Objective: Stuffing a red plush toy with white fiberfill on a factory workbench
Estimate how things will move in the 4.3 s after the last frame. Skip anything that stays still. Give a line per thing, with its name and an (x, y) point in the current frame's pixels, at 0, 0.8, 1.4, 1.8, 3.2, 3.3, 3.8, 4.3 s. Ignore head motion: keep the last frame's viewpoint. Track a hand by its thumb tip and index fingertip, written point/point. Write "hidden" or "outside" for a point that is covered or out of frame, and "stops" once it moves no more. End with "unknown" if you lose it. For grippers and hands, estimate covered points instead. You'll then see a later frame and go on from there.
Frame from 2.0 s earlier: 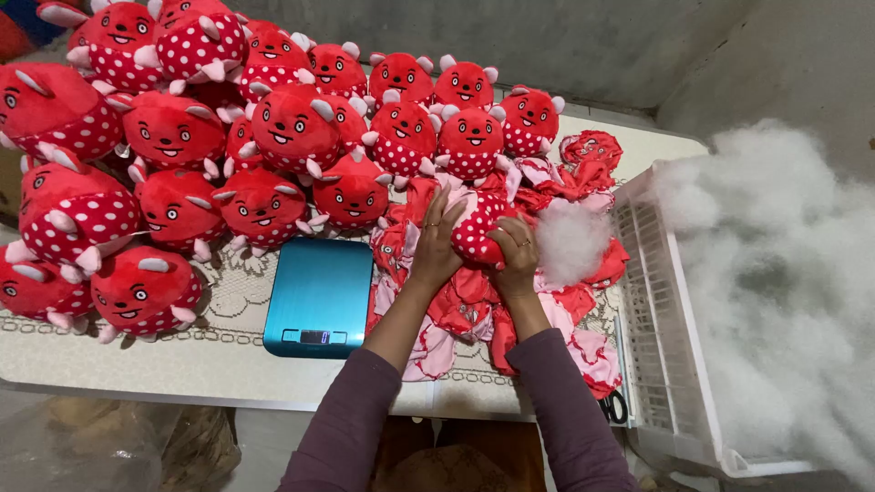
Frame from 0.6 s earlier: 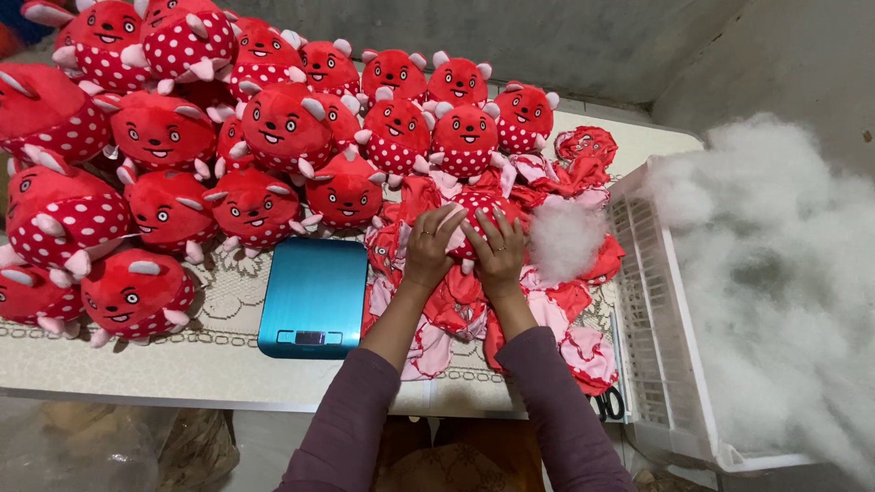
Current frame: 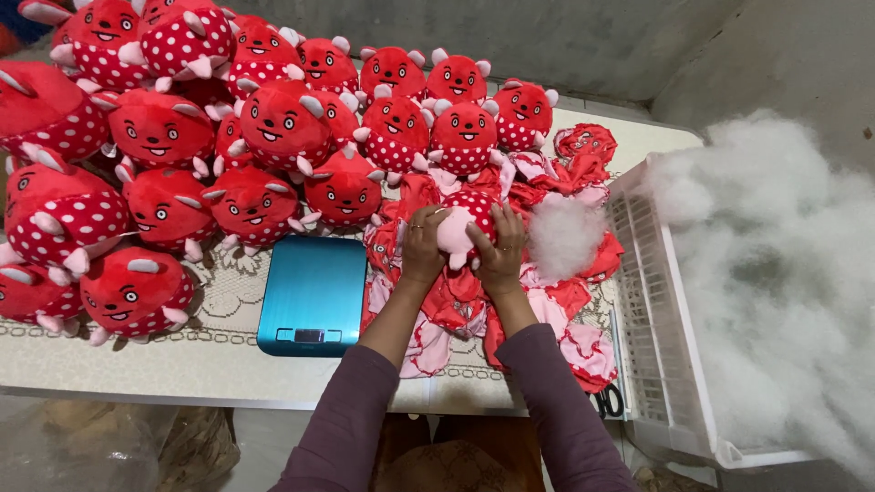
right hand: (472, 263)/(467, 221) (459, 251)/(468, 222) (464, 243)/(473, 225) (461, 243)/(460, 221) (452, 245)/(454, 224) (458, 243)/(462, 228) (448, 253)/(470, 219) (458, 244)/(469, 223)

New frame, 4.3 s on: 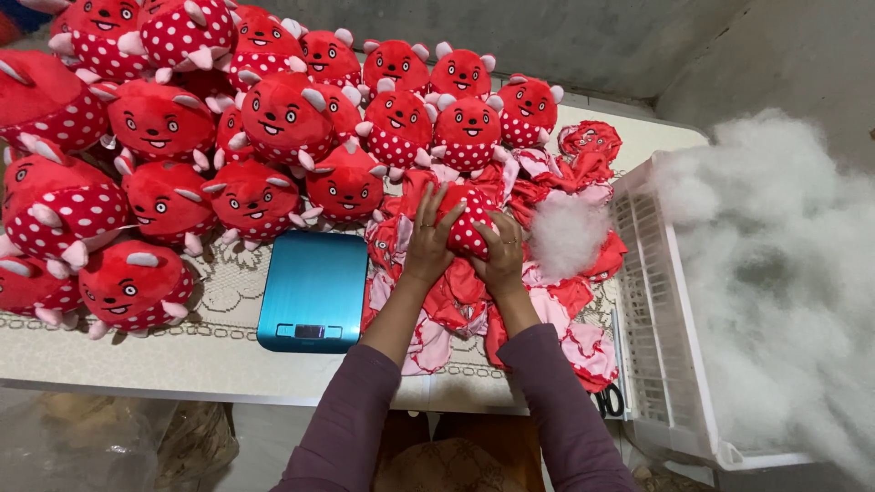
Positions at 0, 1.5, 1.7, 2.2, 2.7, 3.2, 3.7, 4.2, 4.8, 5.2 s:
left hand: (454, 229)/(466, 201) (458, 217)/(436, 185) (453, 219)/(452, 199) (462, 222)/(455, 195) (456, 223)/(449, 200) (463, 225)/(459, 197) (471, 225)/(455, 195) (464, 224)/(457, 196) (458, 223)/(458, 198) (472, 230)/(450, 197)
right hand: (461, 242)/(473, 221) (469, 238)/(494, 227) (474, 226)/(486, 208) (476, 231)/(485, 216) (473, 236)/(480, 213) (459, 253)/(484, 220) (478, 237)/(477, 228) (459, 267)/(468, 224) (467, 263)/(481, 221) (487, 231)/(508, 204)

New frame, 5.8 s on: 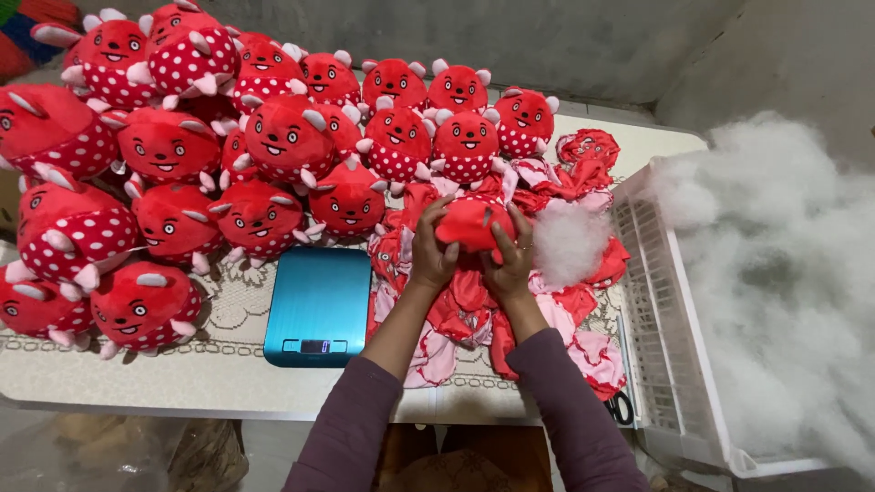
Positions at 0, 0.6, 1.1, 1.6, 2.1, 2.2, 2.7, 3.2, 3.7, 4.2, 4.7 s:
red polka-dot plush toy: (473, 225) (403, 222) (294, 276) (296, 280) (298, 279) (297, 278) (300, 276) (300, 276) (300, 273) (298, 277) (307, 272)
left hand: (457, 245)/(449, 210) (391, 208)/(397, 184) (278, 237)/(272, 231) (281, 242)/(277, 239) (280, 243)/(275, 240) (276, 241)/(270, 237) (264, 237)/(266, 234) (256, 230)/(253, 224) (273, 233)/(267, 230) (269, 226)/(267, 224) (245, 230)/(239, 223)
right hand: (482, 248)/(493, 222) (424, 217)/(423, 185) (315, 245)/(302, 224) (316, 255)/(307, 235) (317, 265)/(316, 233) (331, 267)/(328, 230) (372, 260)/(371, 250) (338, 246)/(334, 221) (319, 248)/(307, 231) (318, 260)/(307, 240) (355, 240)/(336, 213)

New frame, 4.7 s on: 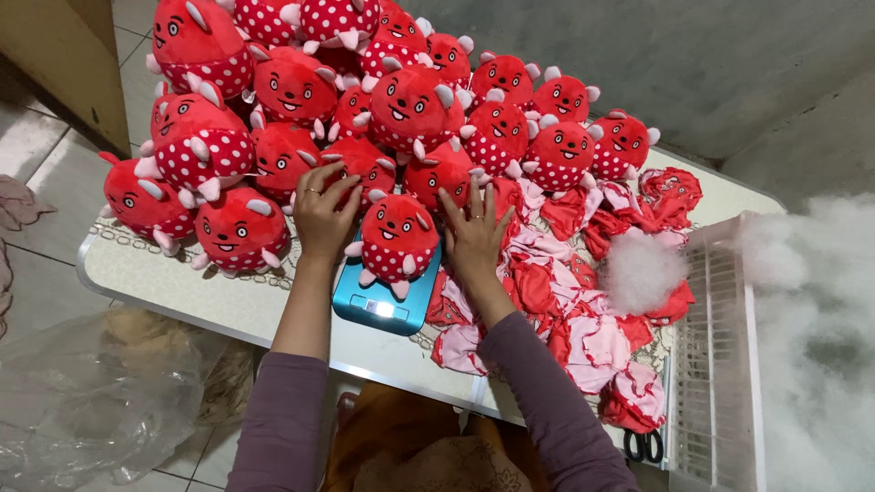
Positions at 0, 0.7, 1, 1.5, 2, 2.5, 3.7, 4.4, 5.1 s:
red polka-dot plush toy: (398, 238) (398, 238) (398, 238) (396, 241) (412, 235) (527, 164) (519, 169) stops
left hand: (358, 185)/(357, 177) (365, 202)/(364, 176) (351, 197)/(357, 183) (376, 203)/(369, 194) (389, 190)/(383, 191) (524, 215)/(519, 134) (521, 195)/(512, 138) (542, 189)/(549, 181) (540, 235)/(553, 226)
right hand: (446, 220)/(440, 190) (446, 223)/(436, 193) (438, 223)/(439, 194) (423, 229)/(425, 202) (449, 211)/(438, 202) (574, 157)/(558, 175) (538, 172)/(548, 150) (567, 204)/(564, 193) (559, 241)/(564, 229)

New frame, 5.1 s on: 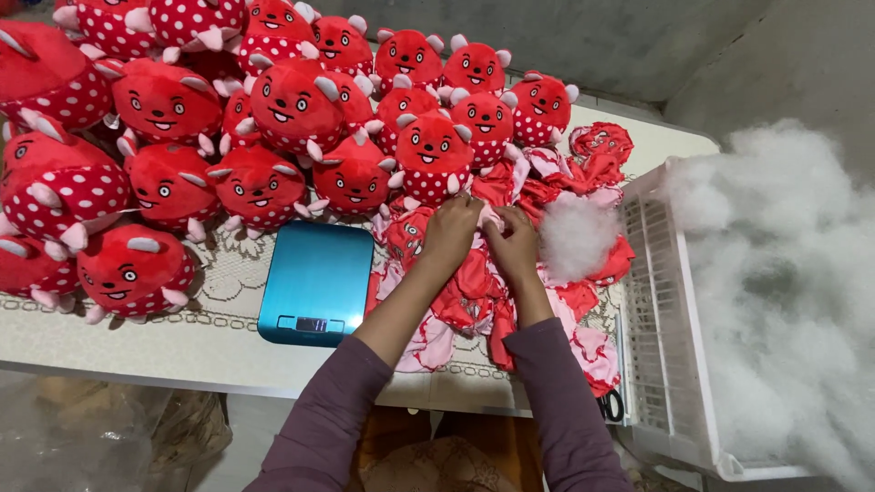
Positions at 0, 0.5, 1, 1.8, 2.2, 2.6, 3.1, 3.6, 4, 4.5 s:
red polka-dot plush toy: (433, 157) (433, 157) (433, 157) (433, 157) (433, 157) (433, 157) (434, 154) (428, 119) (408, 107) (380, 74)
unstuffed red and pink toy shell: (492, 216) (504, 200) (538, 195) (499, 191) (499, 192) (494, 194) (492, 200) (488, 195) (474, 186) (473, 190)
left hand: (467, 220)/(479, 209) (500, 219)/(477, 190) (466, 222)/(467, 225) (481, 217)/(482, 198) (481, 215)/(496, 188) (482, 209)/(486, 180) (461, 190)/(459, 124) (459, 160)/(447, 86) (451, 143)/(416, 72) (416, 116)/(384, 45)
right hand: (487, 224)/(491, 210) (537, 208)/(534, 202) (591, 192)/(593, 188) (487, 209)/(498, 210) (484, 218)/(499, 192) (497, 219)/(494, 199) (495, 221)/(484, 211) (492, 214)/(484, 205) (478, 196)/(466, 192) (474, 202)/(465, 201)

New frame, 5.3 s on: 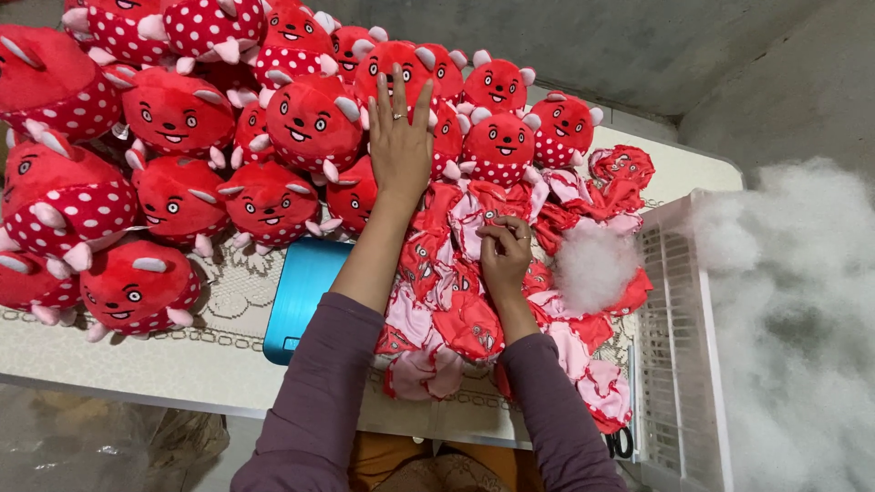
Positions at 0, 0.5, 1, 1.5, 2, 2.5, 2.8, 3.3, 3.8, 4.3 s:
unstuffed red and pink toy shell: (491, 216) (507, 212) (516, 219) (503, 218) (504, 220) (505, 223) (500, 228) (504, 231) (499, 221) (516, 236)
left hand: (430, 127)/(430, 76) (502, 208)/(514, 179) (501, 222)/(500, 204) (483, 233)/(475, 209) (487, 239)/(484, 206) (474, 230)/(485, 210) (471, 225)/(471, 214) (489, 232)/(472, 221) (472, 230)/(475, 229) (488, 235)/(476, 232)
right hand: (491, 231)/(482, 229) (508, 229)/(501, 228) (512, 231)/(542, 207) (519, 235)/(524, 212) (499, 241)/(508, 217) (532, 244)/(532, 232) (497, 267)/(526, 236) (539, 249)/(541, 241) (510, 244)/(534, 233) (541, 243)/(531, 258)

